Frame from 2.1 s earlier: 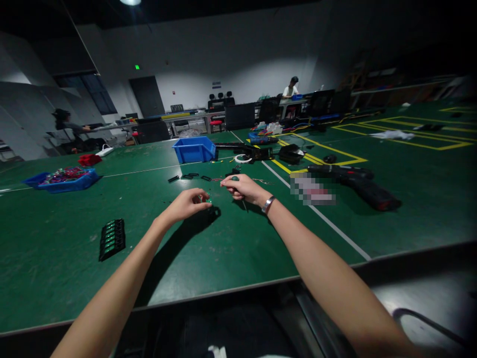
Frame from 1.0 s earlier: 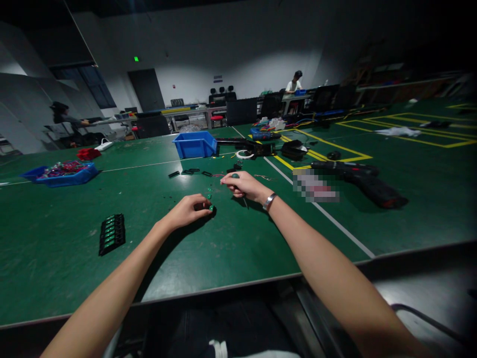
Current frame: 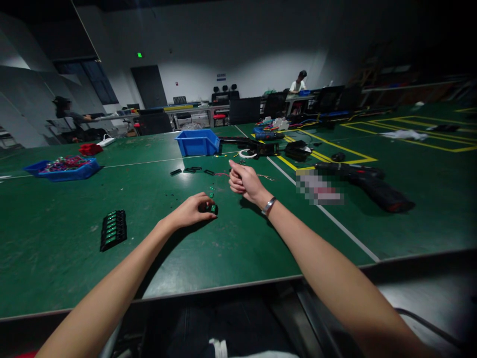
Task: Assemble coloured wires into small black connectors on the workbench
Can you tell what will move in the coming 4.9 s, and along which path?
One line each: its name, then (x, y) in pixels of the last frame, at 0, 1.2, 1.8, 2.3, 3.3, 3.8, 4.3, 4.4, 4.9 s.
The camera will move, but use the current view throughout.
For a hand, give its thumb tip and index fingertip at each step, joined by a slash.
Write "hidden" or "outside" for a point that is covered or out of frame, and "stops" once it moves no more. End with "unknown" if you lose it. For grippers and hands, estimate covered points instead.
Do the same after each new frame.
right hand: (230, 161)/(239, 177) (216, 174)/(228, 189) (216, 176)/(227, 191) (209, 181)/(221, 196) (216, 177)/(228, 191) (215, 177)/(226, 191) (219, 174)/(229, 189) (217, 176)/(228, 189) (215, 177)/(226, 191)

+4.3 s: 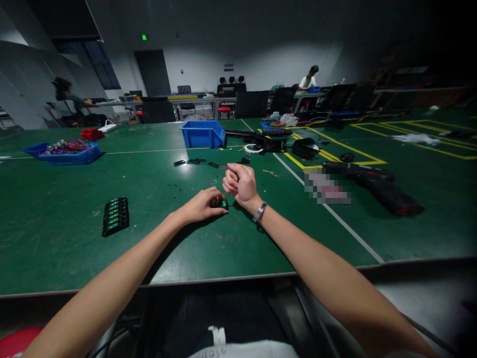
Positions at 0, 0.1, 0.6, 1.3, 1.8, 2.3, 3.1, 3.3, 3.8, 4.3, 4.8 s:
green-handled screwdriver: hidden hidden hidden hidden (248, 182) (237, 180) hidden hidden hidden hidden hidden
black plastic connector cover: (214, 164) (214, 164) (214, 164) (214, 164) (214, 164) (214, 164) (214, 164) (214, 164) (209, 169) (220, 186) (221, 194)
left hand: (228, 213)/(226, 203) (228, 213)/(228, 202) (228, 213)/(228, 202) (228, 213)/(227, 203) (215, 209)/(228, 201) (219, 210)/(217, 202) (216, 194)/(214, 198) (207, 184)/(207, 189) (200, 180)/(201, 184) (209, 183)/(207, 190) (217, 195)/(216, 195)
right hand: (229, 165)/(238, 182) (225, 167)/(236, 182) (224, 168)/(234, 183) (224, 168)/(234, 184) (237, 160)/(240, 164) (235, 183)/(232, 176) (227, 174)/(224, 172) (217, 164)/(219, 162) (216, 172)/(214, 172) (229, 184)/(227, 193) (223, 189)/(221, 195)

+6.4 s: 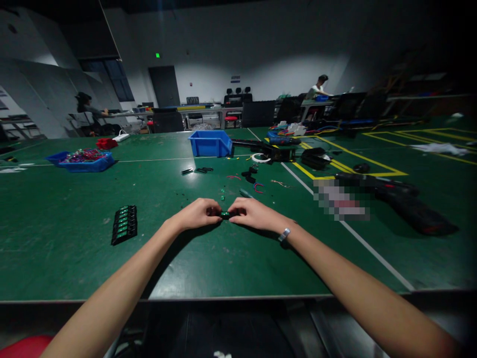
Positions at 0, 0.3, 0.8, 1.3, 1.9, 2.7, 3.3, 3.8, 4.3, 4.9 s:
black connector housing with green circuit board: (225, 215) (225, 214) (226, 215) (226, 214) (224, 214) (223, 205) stops
black plastic connector cover: (225, 214) (225, 213) (226, 214) (226, 213) (223, 213) (223, 204) stops
left hand: (221, 220)/(221, 217) (222, 219)/(221, 215) (222, 219)/(222, 217) (222, 219)/(221, 217) (222, 219)/(221, 216) (226, 212)/(221, 211) (226, 208)/(217, 212) (228, 213)/(224, 195) (228, 217)/(227, 191) (224, 214)/(227, 190)
right hand: (231, 220)/(228, 215) (233, 220)/(230, 214) (234, 220)/(231, 216) (233, 221)/(231, 216) (229, 217)/(226, 214) (227, 207)/(225, 204) (230, 202)/(228, 205) (230, 201)/(231, 207) stops

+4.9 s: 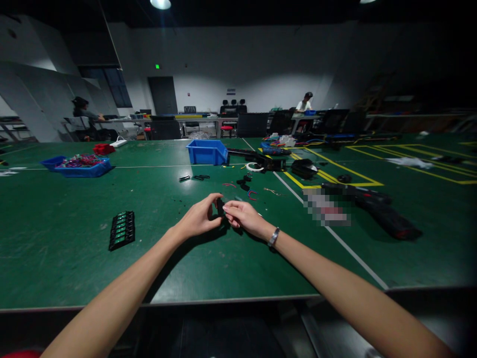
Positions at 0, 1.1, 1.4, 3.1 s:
black connector housing with green circuit board: (221, 210) (219, 221) (220, 223) (120, 249)
black plastic connector cover: (221, 208) (219, 220) hidden hidden
left hand: (220, 220)/(224, 198) (222, 211)/(222, 204) (219, 206)/(220, 202) unknown
right hand: (224, 208)/(228, 215) (222, 224)/(223, 225) (221, 229)/(221, 229) (122, 250)/(131, 248)

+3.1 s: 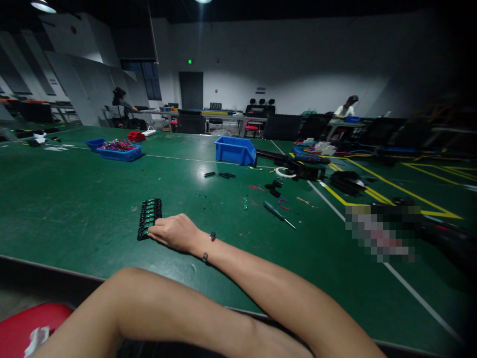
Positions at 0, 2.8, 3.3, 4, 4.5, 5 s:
right hand: (152, 236)/(158, 235) (150, 241)/(156, 242) (206, 198)/(206, 200) (200, 235)/(196, 233) (278, 196)/(276, 193) (270, 199)/(270, 200)

